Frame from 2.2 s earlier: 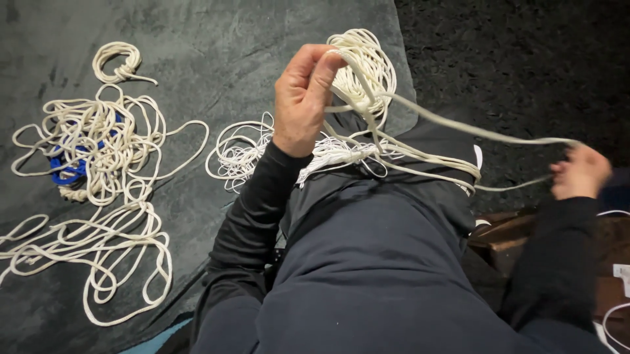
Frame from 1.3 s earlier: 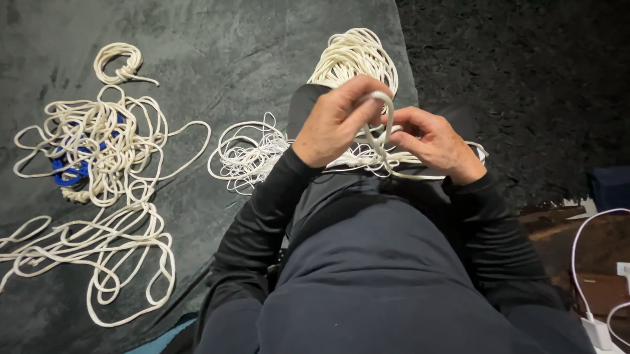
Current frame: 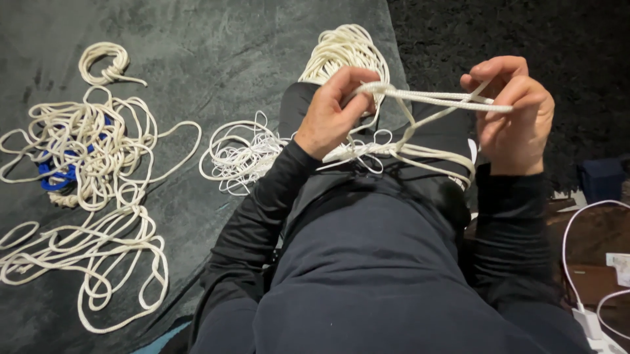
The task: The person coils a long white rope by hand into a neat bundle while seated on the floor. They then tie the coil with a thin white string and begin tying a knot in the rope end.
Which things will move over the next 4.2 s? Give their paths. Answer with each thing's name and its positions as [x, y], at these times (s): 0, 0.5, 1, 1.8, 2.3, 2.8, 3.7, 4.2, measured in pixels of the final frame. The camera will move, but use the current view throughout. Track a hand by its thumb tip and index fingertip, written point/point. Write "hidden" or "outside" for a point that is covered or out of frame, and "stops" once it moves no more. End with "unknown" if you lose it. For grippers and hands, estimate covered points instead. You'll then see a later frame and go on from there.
long white rope: [408, 113] [414, 117] [403, 121] [433, 111] [402, 118] [394, 116] [408, 145] [417, 155]
left hand: [367, 94]/[378, 84] [406, 95]/[422, 74] [378, 71]/[385, 56] [326, 53]/[331, 51] [321, 53]/[328, 51] [326, 56]/[332, 56] [379, 142]/[384, 115] [408, 152]/[401, 152]
right hand: [524, 99]/[492, 123] [421, 127]/[425, 115] [412, 165]/[415, 154] unknown

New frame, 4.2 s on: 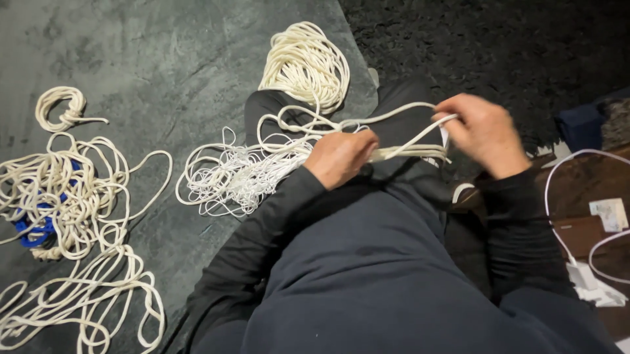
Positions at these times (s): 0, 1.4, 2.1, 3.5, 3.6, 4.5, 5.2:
long white rope: [384, 148] [373, 143] [352, 122] [372, 114] [347, 127] [378, 139] [223, 125]
left hand: [373, 146]/[367, 148] [393, 151]/[384, 125] [279, 96]/[271, 76] [329, 118]/[344, 127] [231, 103]/[241, 94] [375, 152]/[375, 152] [1, 111]/[31, 71]
right hand: [439, 121]/[437, 112] [374, 110]/[364, 102] [455, 114]/[448, 111] [438, 65]/[432, 60] [482, 60]/[477, 60] [376, 76]/[375, 72] [409, 155]/[412, 137]

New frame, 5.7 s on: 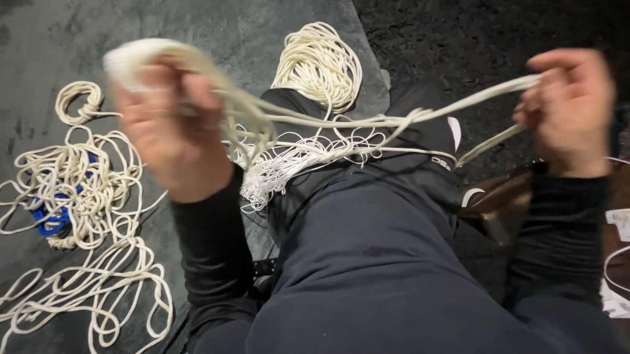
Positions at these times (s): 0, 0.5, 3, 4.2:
long white rope: [315, 122] [386, 124] [429, 99] [367, 127]
left hand: [160, 70]/[171, 62] [387, 128]/[389, 126] unknown
right hand: [535, 79]/[533, 65] [411, 136]/[404, 101] [460, 133]/[466, 141] [417, 127]/[417, 121]

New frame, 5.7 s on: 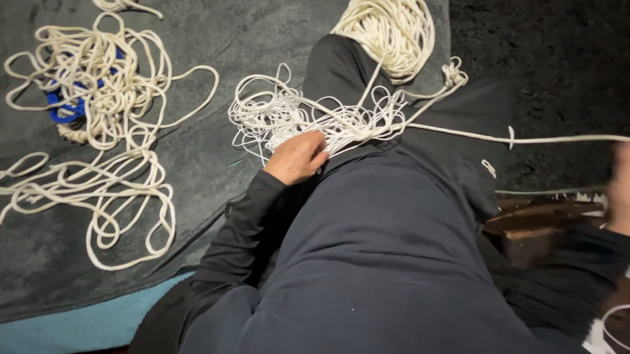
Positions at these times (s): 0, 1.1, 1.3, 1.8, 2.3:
long white rope: [413, 126] [423, 129] [426, 128] [412, 127] [356, 116]
tangled thin white string: [305, 120] [305, 120] [305, 120] [306, 129] [293, 126]
left hand: [325, 153]/[317, 152] [334, 163]/[336, 142] [333, 159]/[332, 143] [306, 116]/[306, 110] [109, 113]/[123, 116]
right hand: [622, 143]/[621, 136] [547, 127]/[546, 123] [557, 132]/[552, 134] [511, 149]/[510, 143] [503, 157]/[503, 147]

